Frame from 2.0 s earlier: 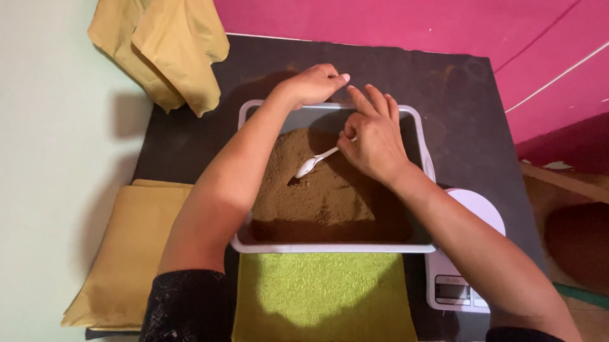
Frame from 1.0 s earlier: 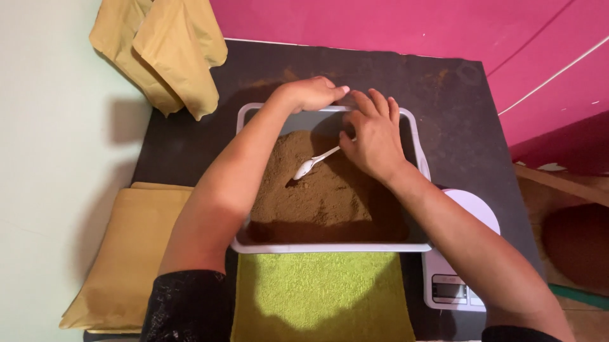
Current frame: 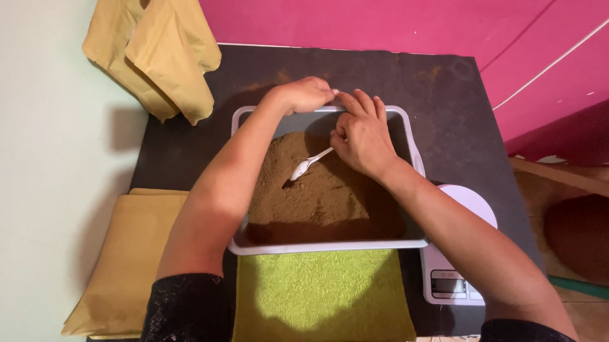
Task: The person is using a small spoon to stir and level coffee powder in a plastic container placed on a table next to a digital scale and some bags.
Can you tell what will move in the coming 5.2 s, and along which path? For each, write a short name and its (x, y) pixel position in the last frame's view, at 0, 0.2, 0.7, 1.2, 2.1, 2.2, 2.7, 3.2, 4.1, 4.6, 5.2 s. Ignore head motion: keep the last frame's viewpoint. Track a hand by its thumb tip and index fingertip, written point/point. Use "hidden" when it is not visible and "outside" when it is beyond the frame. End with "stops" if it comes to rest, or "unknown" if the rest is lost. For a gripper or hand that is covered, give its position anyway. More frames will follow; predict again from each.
small white plastic spoon: (313, 160) (312, 161) (314, 158) (314, 159) (355, 144) (331, 145) (351, 140) (344, 158) (358, 164) (319, 184) (330, 170)
left hand: (338, 93)/(332, 102) (336, 98)/(330, 105) (329, 101)/(324, 108) (332, 100)/(325, 106) (327, 100)/(323, 102) (328, 101)/(325, 104) (330, 98)/(326, 102) (320, 97)/(326, 104) stops
right hand: (333, 139)/(344, 139) (334, 138)/(345, 137) (335, 138)/(345, 139) (337, 137)/(346, 138) (365, 140)/(372, 145) (335, 145)/(342, 148) (364, 140)/(371, 143) (356, 154)/(365, 157) (376, 158)/(375, 166) (333, 182)/(339, 182) (354, 168)/(362, 177)

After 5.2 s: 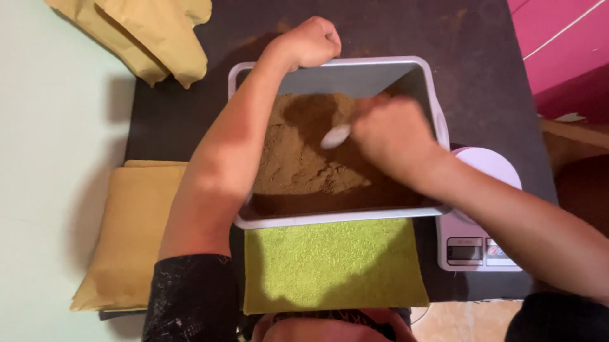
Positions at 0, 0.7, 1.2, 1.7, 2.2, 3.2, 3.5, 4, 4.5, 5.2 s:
small white plastic spoon: (344, 132) (381, 141) (396, 160) (350, 140) (391, 110) (385, 108) (390, 115) (387, 83) (420, 173) (400, 184)
right hand: (370, 129)/(379, 138) (403, 134)/(413, 155) (421, 146)/(424, 158) (359, 136)/(362, 142) (415, 93)/(413, 103) (411, 98)/(408, 112) (414, 107)/(411, 114) (411, 88)/(411, 85) (461, 157)/(453, 173) (416, 171)/(421, 178)

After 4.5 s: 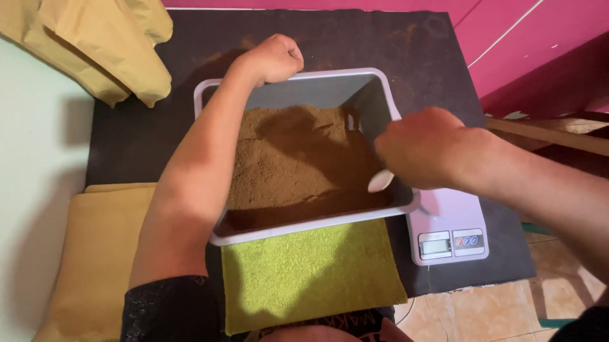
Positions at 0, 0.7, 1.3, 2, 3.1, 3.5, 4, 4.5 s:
small white plastic spoon: (386, 176) (369, 187) (347, 156) (280, 188) (358, 124) (350, 129) (330, 146) (299, 138)
right hand: (420, 157)/(415, 173) (383, 173)/(388, 180) (360, 140)/(353, 151) (294, 171)/(301, 186) (385, 106)/(379, 114) (371, 112)/(366, 125) (335, 146)/(340, 146) (297, 136)/(305, 138)

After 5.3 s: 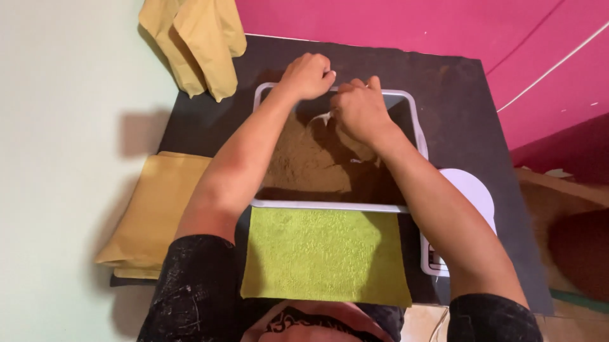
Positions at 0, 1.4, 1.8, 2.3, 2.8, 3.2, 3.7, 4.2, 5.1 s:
small white plastic spoon: (327, 116) (319, 126) (342, 127) (338, 125) (359, 148) (341, 145) (360, 138) (348, 133) (348, 158)
left hand: (331, 73)/(316, 81) (329, 56)/(321, 68) (328, 57)/(322, 69) (328, 59)/(322, 71) (328, 60)/(320, 72) (325, 61)/(320, 72) stops
right hand: (339, 112)/(343, 117) (340, 123)/(333, 135) (359, 115)/(357, 113) (359, 114)/(348, 121) (364, 128)/(367, 124) (355, 138)/(346, 123) (369, 109)/(370, 106) (363, 123)/(349, 126) (362, 150)/(354, 154)

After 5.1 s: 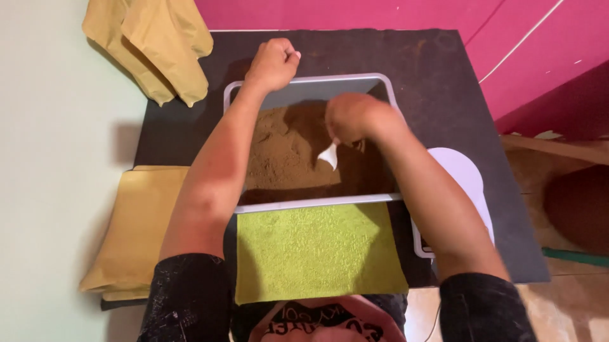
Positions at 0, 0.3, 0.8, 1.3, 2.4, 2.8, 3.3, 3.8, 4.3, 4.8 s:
small white plastic spoon: (332, 148) (331, 131) (334, 145) (338, 137) (337, 138) (324, 139) (318, 144) (331, 135) (321, 130) (304, 125)
left hand: (296, 52)/(291, 65) (296, 53)/(289, 65) (296, 53)/(293, 66) (297, 54)/(293, 67) (296, 54)/(292, 65) (297, 53)/(293, 65) (298, 54)/(293, 66) (300, 53)/(297, 61) (302, 47)/(289, 61) (285, 59)/(296, 56)
right hand: (346, 138)/(338, 143) (330, 110)/(330, 114) (341, 139)/(336, 125) (340, 117)/(342, 117) (338, 121)/(338, 116) (340, 137)/(328, 114) (332, 126)/(325, 122) (337, 122)/(333, 116) (335, 113)/(336, 116) (307, 107)/(324, 114)

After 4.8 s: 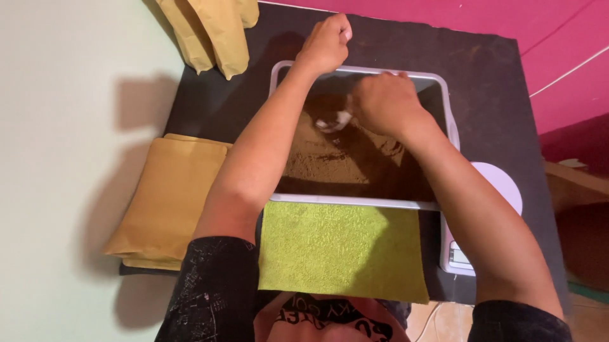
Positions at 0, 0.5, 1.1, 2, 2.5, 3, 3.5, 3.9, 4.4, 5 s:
small white plastic spoon: (344, 117) (354, 108) (314, 109) (310, 144) (332, 139) (350, 140) (330, 145) (364, 157) (385, 159) (397, 149)
left hand: (332, 43)/(344, 42) (347, 44)/(348, 48) (350, 32)/(349, 38) (350, 36)/(350, 40) (348, 41)/(349, 44) (338, 46)/(348, 47) (345, 44)/(350, 45) (365, 38)/(339, 50) (372, 49)/(345, 58) (371, 48)/(347, 61)
right hand: (351, 99)/(366, 109) (372, 90)/(374, 95) (330, 101)/(332, 108) (318, 131)/(330, 138) (345, 131)/(348, 135) (364, 126)/(367, 131) (334, 137)/(341, 143) (369, 150)/(364, 148) (390, 152)/(395, 151) (402, 128)/(399, 134)

